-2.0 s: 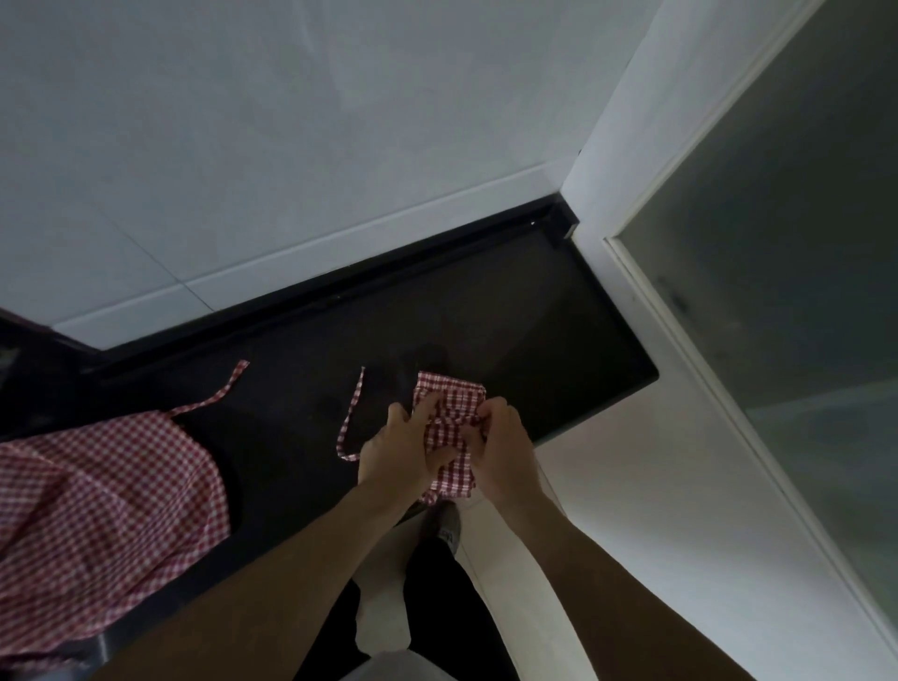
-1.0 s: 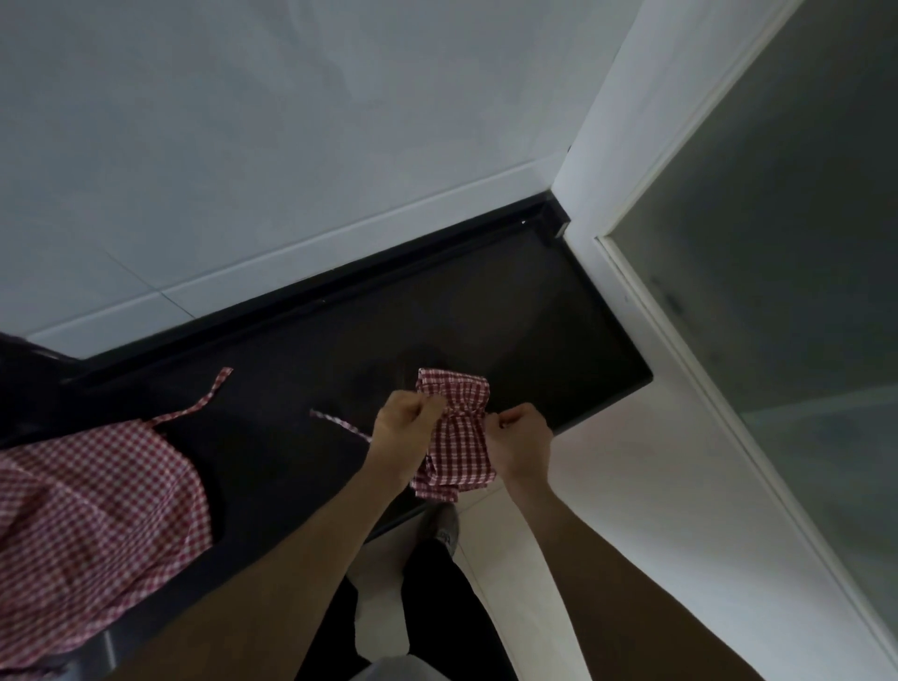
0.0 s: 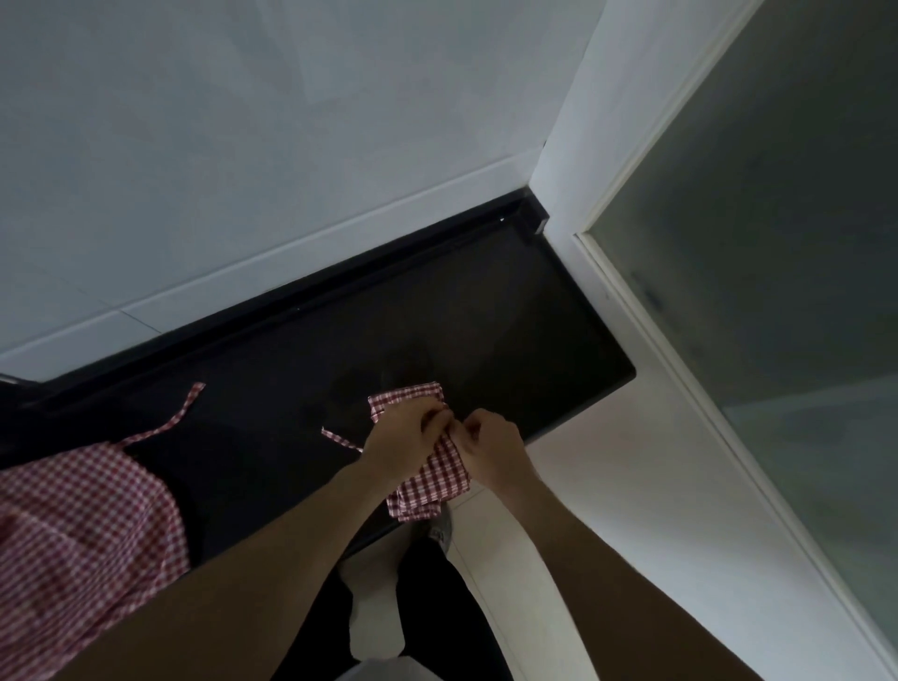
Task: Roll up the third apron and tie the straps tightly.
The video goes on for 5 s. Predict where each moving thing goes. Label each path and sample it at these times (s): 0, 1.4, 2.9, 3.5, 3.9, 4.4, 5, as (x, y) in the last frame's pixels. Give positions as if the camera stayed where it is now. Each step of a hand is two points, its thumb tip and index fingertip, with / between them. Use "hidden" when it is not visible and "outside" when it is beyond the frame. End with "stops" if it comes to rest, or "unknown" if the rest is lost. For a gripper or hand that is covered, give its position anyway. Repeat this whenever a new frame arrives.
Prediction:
rolled red gingham apron: (427, 458) (434, 452) (417, 447) (419, 435) (424, 436) (429, 435) (436, 435)
left hand: (446, 411)/(451, 418) (443, 405)/(460, 415) (417, 394)/(418, 402) (405, 392)/(417, 399) (418, 398)/(421, 408) (420, 390)/(423, 399) (400, 382)/(392, 389)
right hand: (449, 420)/(456, 436) (448, 399)/(445, 407) (417, 412)/(427, 411) (423, 415)/(426, 406) (419, 432)/(426, 429) (410, 432)/(426, 411) (451, 443)/(465, 465)

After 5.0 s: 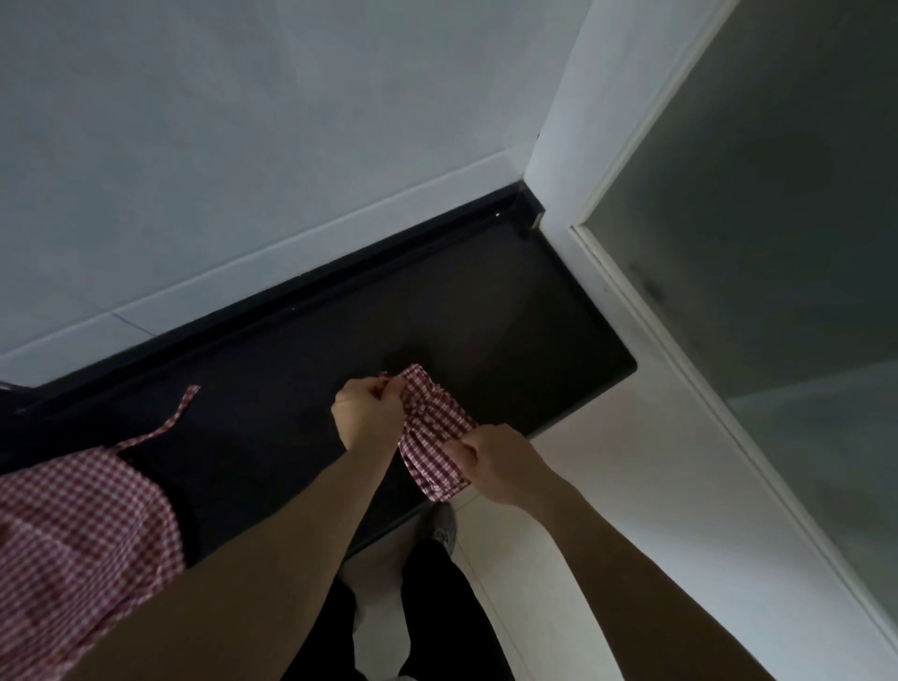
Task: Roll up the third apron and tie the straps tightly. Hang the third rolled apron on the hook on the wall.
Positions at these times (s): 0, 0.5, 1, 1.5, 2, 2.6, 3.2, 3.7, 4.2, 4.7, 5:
rolled red gingham apron: (434, 433) (432, 433) (419, 408) (423, 416) (445, 272) outside hidden hidden hidden hidden hidden
left hand: (396, 379)/(388, 386) (402, 370)/(396, 372) (406, 395)/(388, 387) (413, 371)/(400, 370) (417, 135)/(414, 164) unknown
right hand: (448, 439)/(464, 462) (450, 454)/(473, 473) (427, 393)/(415, 366) (418, 381)/(414, 368) (457, 220)/(455, 229) unknown

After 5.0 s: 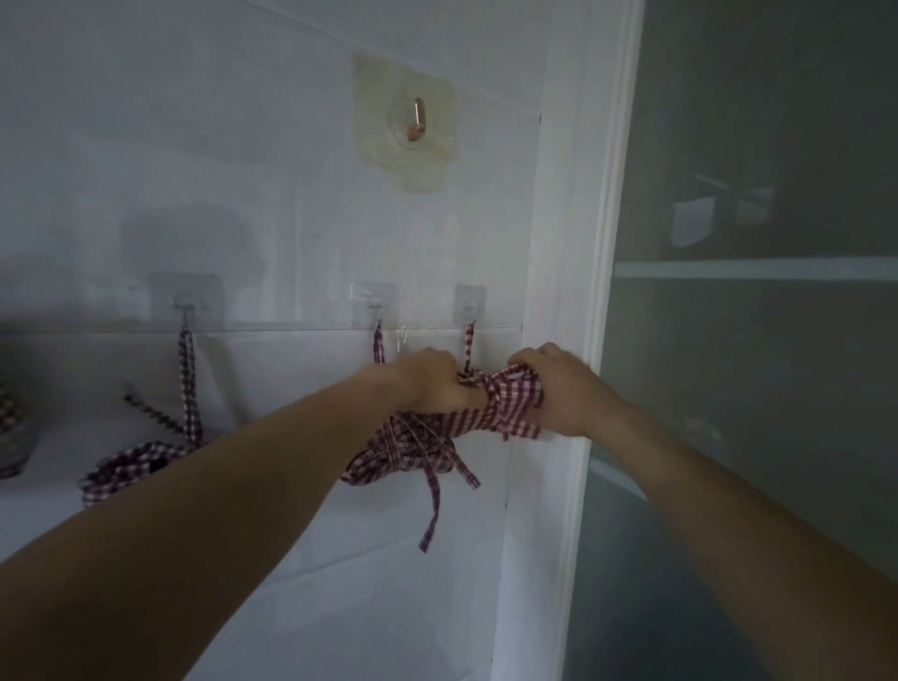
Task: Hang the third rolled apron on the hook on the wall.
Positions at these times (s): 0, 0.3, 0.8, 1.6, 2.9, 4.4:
rolled red gingham apron: (494, 403) (478, 396) (495, 413) (477, 427) stops
left hand: (493, 399)/(454, 405) (475, 359)/(435, 371) (497, 405)/(455, 370) (338, 522)/(330, 561) outside unknown
right hand: (517, 420)/(505, 368) (509, 392)/(511, 350) (522, 427)/(529, 385) (327, 569)/(314, 580) outside outside

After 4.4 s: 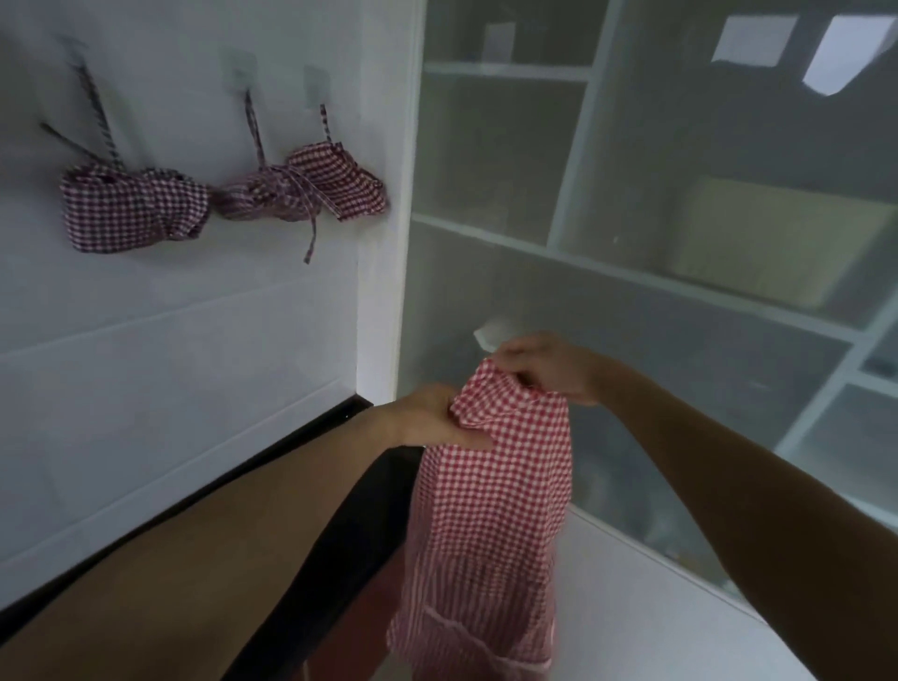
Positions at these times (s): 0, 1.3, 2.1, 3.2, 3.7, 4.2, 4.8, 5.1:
red gingham apron with lace trim: (491, 520) (418, 516) (463, 541) (409, 590) (492, 589) (464, 591) (502, 564) (534, 571)
left hand: (497, 449)/(492, 422) (430, 305)/(440, 326) (433, 475)/(420, 484) (445, 442)/(447, 418) (401, 439)/(391, 447) (451, 476)/(457, 501) (385, 413)/(371, 408) (328, 441)/(314, 462)
right hand: (493, 364)/(495, 379) (421, 421)/(441, 444) (459, 399)/(454, 406) (426, 520)/(431, 501) (488, 436)/(474, 448) (493, 437)/(491, 438) (512, 424)/(507, 437) (550, 414)/(548, 427)

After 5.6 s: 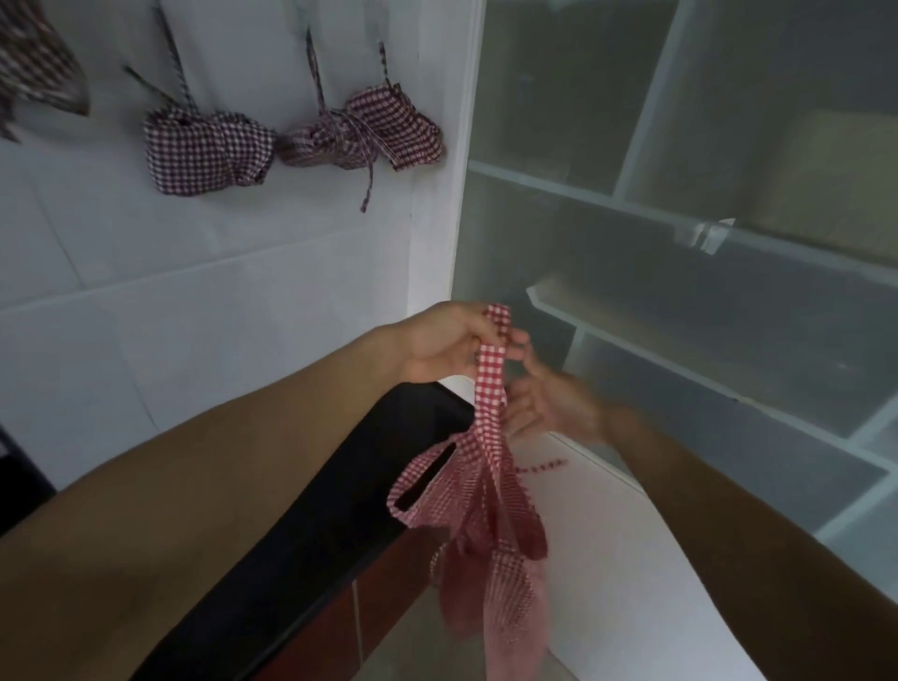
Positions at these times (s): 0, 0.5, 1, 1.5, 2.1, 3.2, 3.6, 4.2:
red gingham apron with lace trim: (487, 513) (439, 529) (449, 550) (451, 522) (449, 544) (464, 495) (461, 523) (480, 492)
left hand: (503, 346)/(516, 332) (500, 329)/(497, 315) (391, 355)/(395, 352) (477, 325)/(498, 304) (470, 321)/(486, 291) (486, 555)/(484, 545) (432, 520)/(412, 503) (467, 547)/(433, 468)
right hand: (520, 344)/(493, 409) (469, 360)/(468, 365) (512, 331)/(510, 331) (473, 360)/(460, 348) (457, 343)/(457, 351) (528, 270)/(516, 284) (549, 280)/(541, 289) (544, 273)/(535, 284)

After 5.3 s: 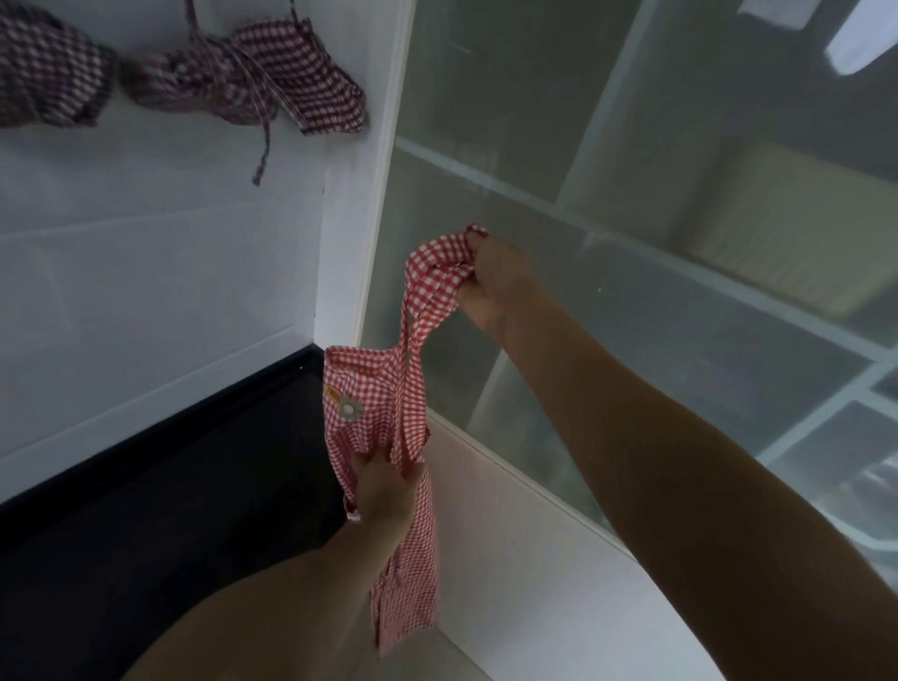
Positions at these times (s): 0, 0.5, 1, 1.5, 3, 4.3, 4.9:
red gingham apron with lace trim: (393, 470) (402, 470) (414, 572) (374, 556) (359, 618) (333, 611) (371, 643)
left hand: (421, 462)/(390, 454) (424, 480)/(419, 471) (419, 448)/(421, 451) (378, 416)/(387, 440) (361, 447)/(369, 470) (267, 374)/(265, 368) (382, 518)/(364, 540)
right hand: (463, 243)/(454, 243) (469, 268)/(457, 285) (400, 459)/(402, 439) (400, 454)/(414, 442) (362, 455)/(363, 446) (341, 462)/(337, 478) (382, 487)/(375, 495)

